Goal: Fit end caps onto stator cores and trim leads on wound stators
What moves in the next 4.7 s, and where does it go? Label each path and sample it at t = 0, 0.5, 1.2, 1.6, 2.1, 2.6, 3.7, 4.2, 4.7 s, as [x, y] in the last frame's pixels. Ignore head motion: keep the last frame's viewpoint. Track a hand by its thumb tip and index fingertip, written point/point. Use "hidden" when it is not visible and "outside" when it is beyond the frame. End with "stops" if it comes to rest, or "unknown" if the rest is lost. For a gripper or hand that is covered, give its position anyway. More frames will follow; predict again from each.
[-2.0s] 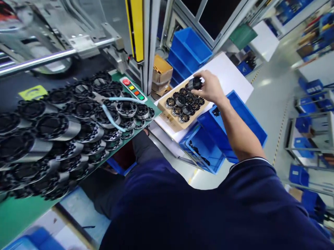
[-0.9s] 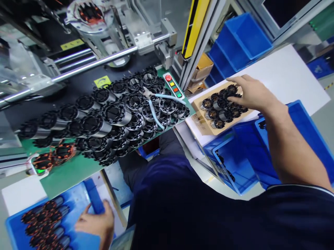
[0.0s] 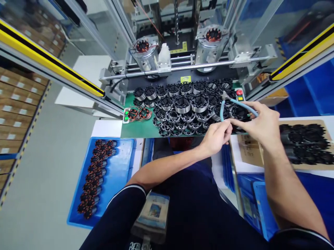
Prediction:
steel stator core with black caps: [241, 113] outside [307, 148] [321, 149] [311, 149] stops
steel stator core with black caps: [241, 119] [241, 119] [241, 119] [241, 119] [233, 117] [260, 141] [212, 157] [225, 163] [249, 161]
steel stator core with black caps: hidden hidden hidden hidden hidden hidden [333, 141] [320, 131] [333, 131]
left hand: [234, 112]/[226, 134] [218, 118]/[210, 130] [205, 157]/[194, 159] [177, 153]/[171, 152] [163, 143]/[160, 145] [166, 144]/[164, 146] [212, 148]/[213, 159] [224, 153]/[226, 167] [247, 151]/[248, 166]
right hand: [226, 117]/[234, 103] [312, 121]/outside [295, 152]/[303, 138] [304, 152]/[310, 136] [225, 125]/[227, 120] [248, 149]/[256, 146] [317, 145]/[322, 143] [308, 136]/[313, 122] [306, 140]/[317, 118]

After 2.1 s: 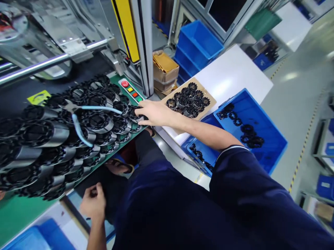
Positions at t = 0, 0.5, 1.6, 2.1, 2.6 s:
steel stator core with black caps: [137, 113] [159, 126] [146, 161] [159, 156] [168, 144]
steel stator core with black caps: hidden hidden [195, 96] [196, 88] [196, 86]
left hand: [99, 184]/[97, 189] [102, 183]/[102, 185] [140, 153]/[153, 158] [154, 148]/[165, 156] [162, 136]/[173, 145]
right hand: [137, 124]/[136, 117] [158, 137]/[165, 128] [189, 105]/[193, 100] [193, 94]/[191, 83] [189, 100]/[185, 82]

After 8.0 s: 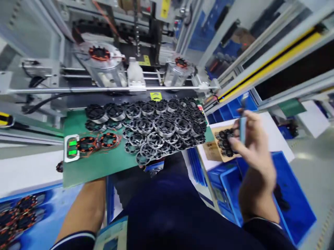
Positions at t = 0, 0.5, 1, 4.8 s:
light blue handled cutters: [243, 119] [203, 139] [208, 136] [208, 136]
right hand: [222, 138]/[233, 110] [198, 144]/[201, 131] [208, 130]/[209, 108] unknown

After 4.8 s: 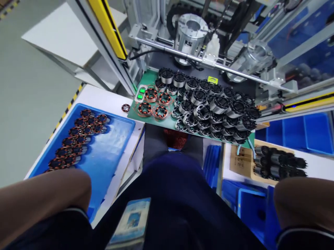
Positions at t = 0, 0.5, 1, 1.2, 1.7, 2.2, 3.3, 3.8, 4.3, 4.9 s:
steel stator core with black caps: [220, 104] [220, 104] [220, 104] [223, 109] [250, 117] [245, 124] [247, 133] [220, 119] [220, 127] [231, 112]
steel stator core with black caps: [200, 98] [200, 98] [200, 98] [205, 105] [201, 107] [192, 130] [189, 138] [192, 135] [197, 146] [184, 136]

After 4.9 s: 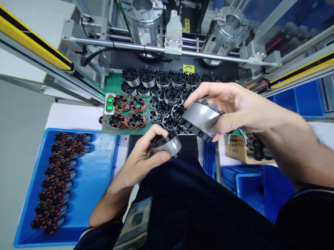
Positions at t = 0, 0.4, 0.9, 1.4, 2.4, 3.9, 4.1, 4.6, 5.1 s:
steel stator core with black caps: [202, 119] outside [242, 9] [236, 9] [232, 21] stops
steel stator core with black caps: [166, 145] [164, 147] [159, 154] [154, 155] [166, 144] [114, 149] [109, 149] [117, 88] outside
left hand: [172, 154]/[166, 141] [175, 157]/[160, 135] [167, 162]/[156, 148] [149, 152]/[155, 147] [159, 137]/[167, 142] [105, 116]/[149, 130] [89, 115]/[142, 133] [62, 133]/[60, 129] [100, 117]/[100, 116]
right hand: [209, 130]/[186, 108] outside [223, 34]/[226, 12] [223, 37]/[221, 17] outside [114, 157]/[126, 140] [118, 157]/[129, 137] [139, 94]/[122, 77] [146, 8]/outside

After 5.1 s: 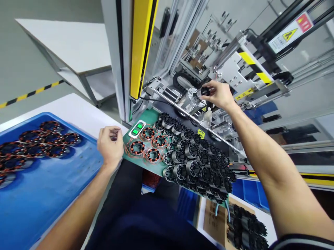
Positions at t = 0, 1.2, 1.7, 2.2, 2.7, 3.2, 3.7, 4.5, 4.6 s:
steel stator core with black caps: [207, 91] hidden hidden [197, 96] stops

